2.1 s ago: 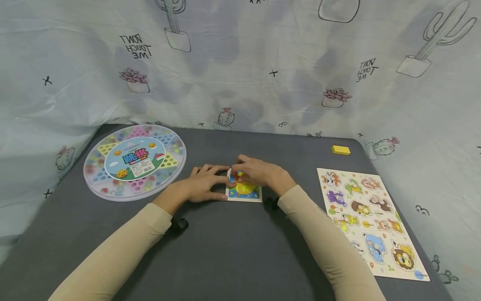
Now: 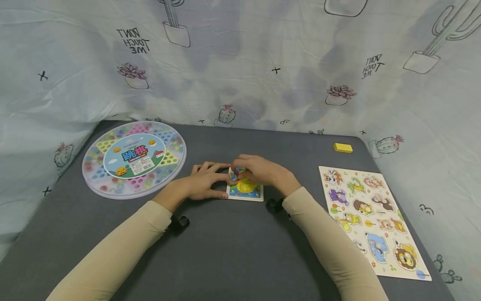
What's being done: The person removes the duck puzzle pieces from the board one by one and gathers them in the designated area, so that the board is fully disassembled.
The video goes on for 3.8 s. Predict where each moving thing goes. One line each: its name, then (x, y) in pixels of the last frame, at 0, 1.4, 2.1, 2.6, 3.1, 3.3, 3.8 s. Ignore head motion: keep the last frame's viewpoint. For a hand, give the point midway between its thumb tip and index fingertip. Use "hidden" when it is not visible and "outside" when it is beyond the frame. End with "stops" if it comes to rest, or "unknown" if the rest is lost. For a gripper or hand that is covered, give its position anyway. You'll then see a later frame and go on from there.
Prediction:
blue and orange jigsaw piece: (235, 175) (259, 165) (274, 167) (275, 171) stops
right hand: (232, 176) (257, 160) (272, 161) (273, 166) stops

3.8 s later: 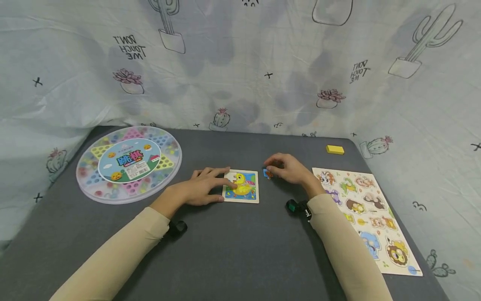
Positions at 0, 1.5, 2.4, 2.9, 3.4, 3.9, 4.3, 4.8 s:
yellow duck-head jigsaw piece: (240, 178) (240, 178) (240, 178) (240, 177) (241, 176) (242, 174) (245, 169) (250, 166)
right hand: (264, 167) (238, 173) (234, 179) (234, 179) (236, 178) (238, 174) (241, 169) (247, 167)

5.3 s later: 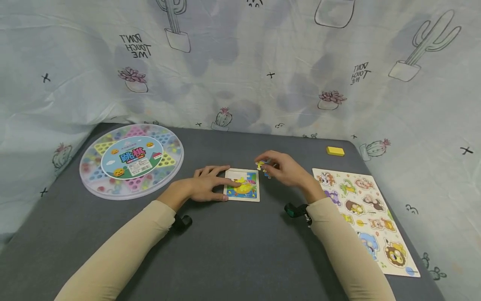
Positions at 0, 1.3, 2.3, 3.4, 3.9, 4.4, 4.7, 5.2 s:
yellow duck-head jigsaw piece: (260, 166) (280, 172) (279, 173) hidden hidden hidden hidden hidden
left hand: (231, 193) (232, 193) (231, 193) (235, 194) (241, 194) (241, 194) unknown
right hand: (257, 166) (278, 171) (276, 171) (264, 168) (253, 168) (248, 176) stops

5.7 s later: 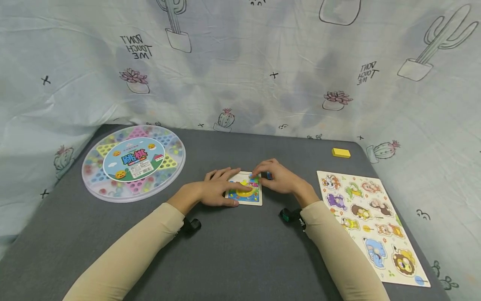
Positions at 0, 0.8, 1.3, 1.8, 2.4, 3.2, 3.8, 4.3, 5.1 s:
blue corner jigsaw piece: (255, 179) (255, 178) (265, 174) (279, 173) (295, 171) (299, 176) (296, 177) (292, 177) hidden
right hand: (253, 181) (252, 176) (261, 173) (276, 172) (293, 169) (297, 175) (295, 175) (290, 172) (259, 173)

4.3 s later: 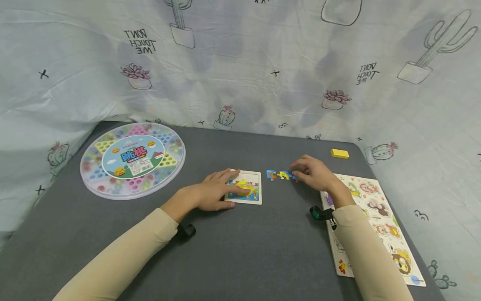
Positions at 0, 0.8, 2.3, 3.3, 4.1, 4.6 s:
left hand: (240, 200) (230, 203) stops
right hand: (291, 172) (261, 172) (232, 182) (231, 183) (234, 179) (239, 174)

